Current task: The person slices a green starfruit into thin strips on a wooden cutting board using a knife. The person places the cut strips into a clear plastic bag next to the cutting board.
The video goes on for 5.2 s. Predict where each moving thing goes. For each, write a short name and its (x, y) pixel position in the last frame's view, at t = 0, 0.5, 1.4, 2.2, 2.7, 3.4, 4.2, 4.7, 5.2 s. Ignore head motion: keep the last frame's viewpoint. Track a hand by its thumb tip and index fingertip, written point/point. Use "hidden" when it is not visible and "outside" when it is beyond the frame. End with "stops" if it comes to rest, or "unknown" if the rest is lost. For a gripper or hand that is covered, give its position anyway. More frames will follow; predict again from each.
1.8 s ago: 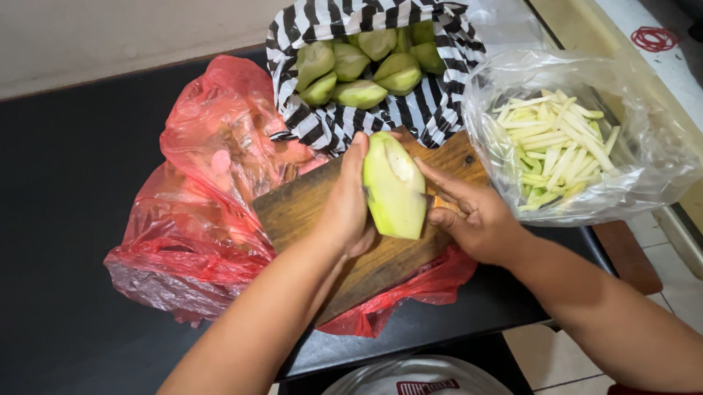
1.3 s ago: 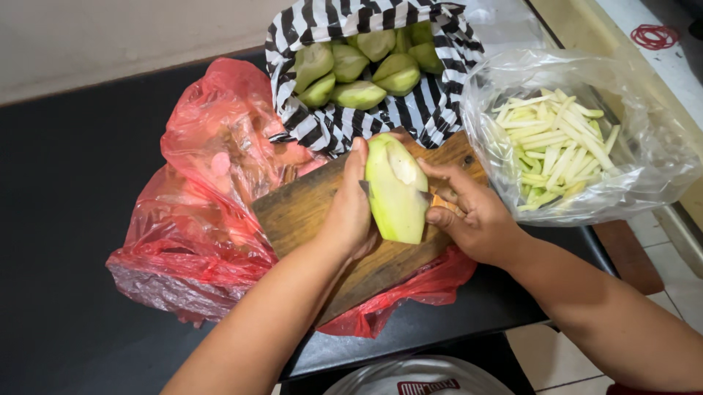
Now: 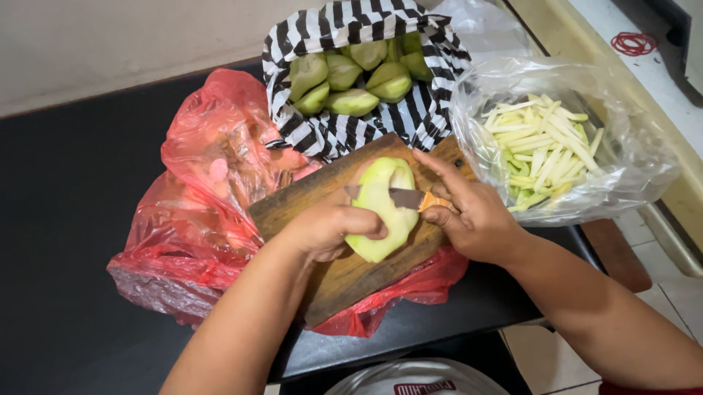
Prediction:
small knife with orange handle: (413, 199) (426, 180) (457, 163) (434, 167) (445, 153) (445, 148) (438, 176) (419, 219) (402, 230)
peeled green fruit piece: (384, 208) (373, 180) (370, 178) (309, 157) (349, 170) (390, 178) (393, 185) (382, 211) (373, 219)
left hand: (381, 231)/(406, 185) (402, 196)/(360, 135) (359, 165)/(349, 129) (291, 133)/(284, 117) (335, 142)/(348, 145) (388, 181)/(370, 161) (403, 222)/(362, 171) (395, 251)/(357, 188) (360, 260)/(328, 200)
right hand: (421, 212)/(422, 152) (424, 220)/(425, 172) (441, 171)/(438, 162) (423, 194)/(439, 140) (429, 178)/(438, 140) (440, 177)/(434, 181) (449, 205)/(443, 181) (444, 245)/(435, 225) (431, 252)/(421, 244)

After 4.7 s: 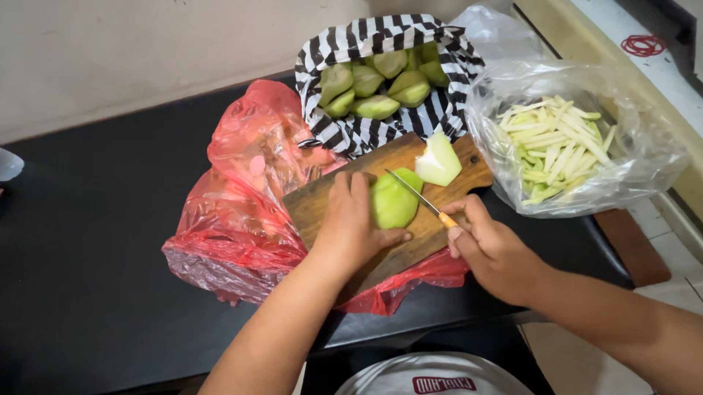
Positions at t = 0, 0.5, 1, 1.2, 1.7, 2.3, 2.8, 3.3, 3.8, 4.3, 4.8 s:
small knife with orange handle: (429, 206) (414, 217) (411, 215) (404, 210) (391, 204) (395, 210) (400, 215) (418, 232) (431, 232) (441, 195) (473, 156)
peeled green fruit piece: (394, 197) (387, 205) (386, 201) (389, 201) (386, 199) (386, 203) (385, 203) (381, 199) (393, 198) (409, 188) (409, 188)
rounded green fruit chunk: hidden hidden hidden hidden hidden hidden hidden hidden (374, 216) (348, 194) hidden
left hand: (407, 237)/(371, 177) (373, 244)/(344, 189) (397, 238)/(353, 187) (399, 232)/(360, 186) (393, 232)/(356, 189) (392, 234)/(354, 192) (390, 234)/(353, 195) (386, 231)/(348, 194) (385, 242)/(358, 186) (357, 222)/(351, 163) (383, 157)/(397, 128)
right hand: (453, 230)/(445, 213) (440, 236)/(431, 231) (433, 233)/(423, 216) (428, 236)/(414, 215) (410, 226)/(419, 211) (409, 229)/(421, 225) (419, 238)/(424, 229) (444, 263)/(444, 245) (459, 260)/(464, 250) (450, 223)/(458, 215) (461, 191)/(467, 186)

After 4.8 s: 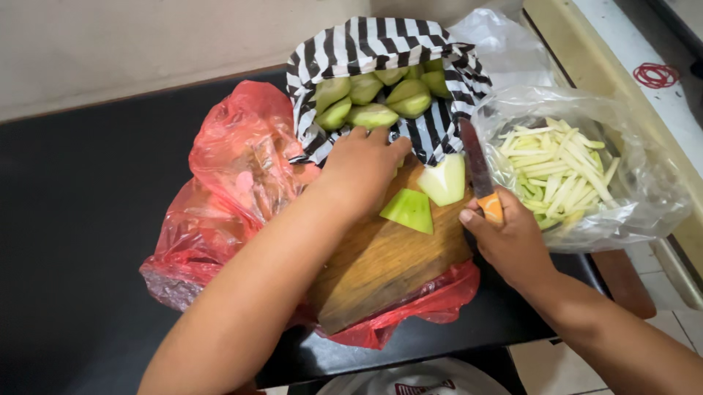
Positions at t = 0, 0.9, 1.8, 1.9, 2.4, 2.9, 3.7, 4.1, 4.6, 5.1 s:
small knife with orange handle: (481, 179) (494, 189) (449, 226) (444, 226) (435, 235) (436, 234) (426, 231) (425, 234) (414, 232) (418, 239)
peeled green fruit piece: (410, 211) (410, 211) (401, 224) (400, 225) (395, 226) stops
left hand: (386, 176)/(403, 146) (416, 168)/(416, 149) (404, 239)/(390, 217) (400, 242)/(400, 219) (393, 245)/(404, 221) (395, 243)/(405, 221) (395, 241)/(403, 219) (396, 244)/(402, 220) stops
right hand: (466, 215)/(472, 210) (481, 224)/(482, 219) (482, 248)/(466, 238) (478, 249)/(460, 236) (468, 259)/(446, 235) (458, 262)/(464, 248) (445, 257)/(455, 243) (444, 260)/(450, 245) (422, 253)/(430, 242) (426, 254)/(431, 245)

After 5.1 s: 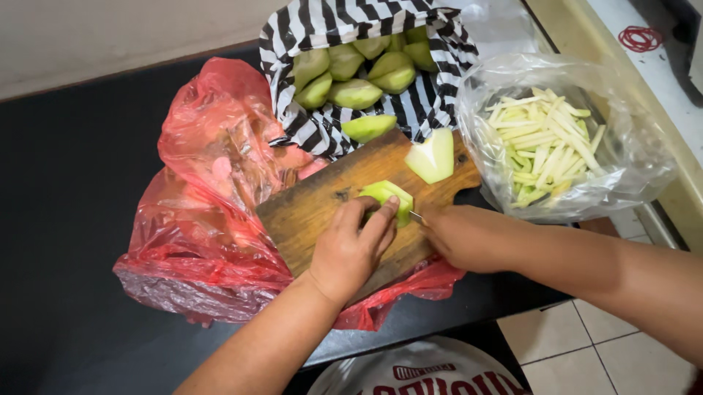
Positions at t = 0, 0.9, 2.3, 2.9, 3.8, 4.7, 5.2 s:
small knife with orange handle: (415, 216) (435, 213) (408, 214) (414, 222) (439, 211) stops
left hand: (393, 224)/(395, 199) (392, 224)/(394, 201) (394, 224)/(395, 203) (395, 222)/(395, 203) (391, 225)/(393, 204) (382, 233)/(377, 224) (378, 229)/(372, 221)
right hand: (424, 232)/(428, 222) (462, 228)/(455, 224) (417, 229)/(421, 219) (429, 238)/(422, 219) (456, 233)/(465, 224) stops

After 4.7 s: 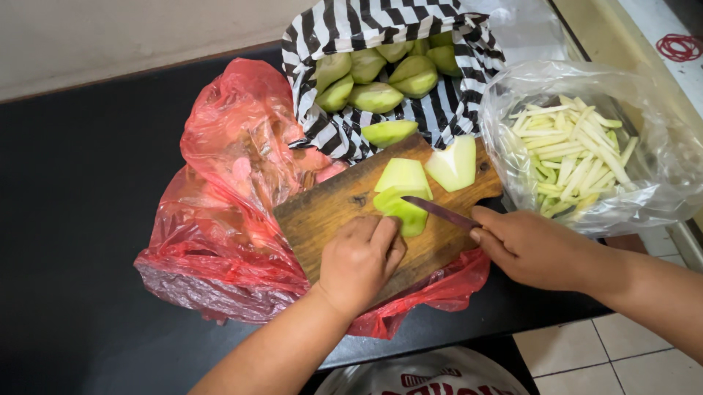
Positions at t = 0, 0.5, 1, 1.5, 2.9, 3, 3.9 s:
small knife with orange handle: (454, 218) (454, 217) (451, 220) (445, 218) (439, 234) (445, 238) (499, 231)
flat pale green fruit slice: (403, 177) (403, 177) (403, 177) (403, 177) (403, 177) (403, 177) (428, 199)
left hand: (398, 237)/(394, 228) (394, 233)/(388, 225) (395, 233)/(389, 224) (395, 232)/(388, 229) (397, 235)/(390, 234) (397, 236)/(389, 233) (413, 245)/(409, 181)
right hand: (471, 238)/(482, 232) (473, 240)/(486, 234) (468, 242)/(474, 230) (462, 238)/(466, 231) (458, 254)/(464, 251) (462, 258)/(471, 261) (501, 249)/(485, 247)

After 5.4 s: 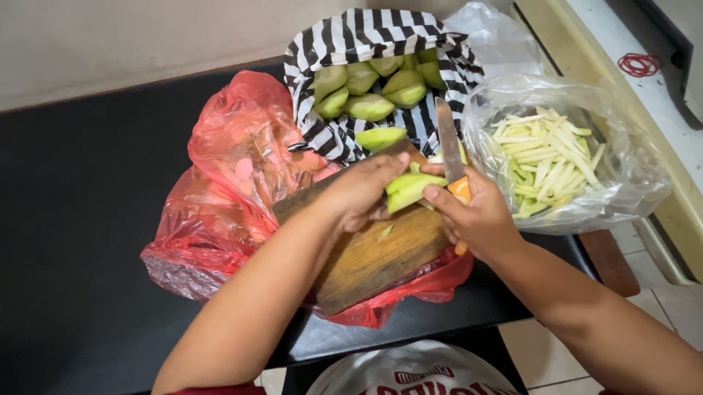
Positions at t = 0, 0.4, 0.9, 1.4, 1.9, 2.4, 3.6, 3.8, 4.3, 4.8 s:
small knife with orange handle: (454, 168) (464, 154) (464, 149) (490, 146) (508, 150) (454, 162) (405, 202) stops
peeled green fruit piece: (412, 190) (420, 189) (422, 180) (403, 159) (400, 156) (401, 163) (376, 171) (377, 171) (381, 175) (391, 184)
flat pale green fruit slice: (415, 196) (423, 196) (425, 188) (440, 180) (452, 174) (435, 171) (409, 174) stops
left hand: (406, 153)/(412, 172) (414, 162)/(429, 179) (420, 161)/(421, 163) (406, 137)/(390, 132) (420, 139)/(415, 138) (382, 147)/(400, 143) (340, 140)/(371, 158) (340, 140)/(370, 159) (345, 143)/(375, 165) (357, 155)/(387, 175)
right hand: (430, 192)/(425, 175) (440, 181)/(442, 170) (439, 176)/(440, 158) (459, 175)/(468, 156) (485, 166)/(486, 151) (468, 174)/(437, 153) (414, 222)/(397, 186) (415, 222)/(398, 186) (416, 221)/(399, 188) (415, 218)/(404, 193)

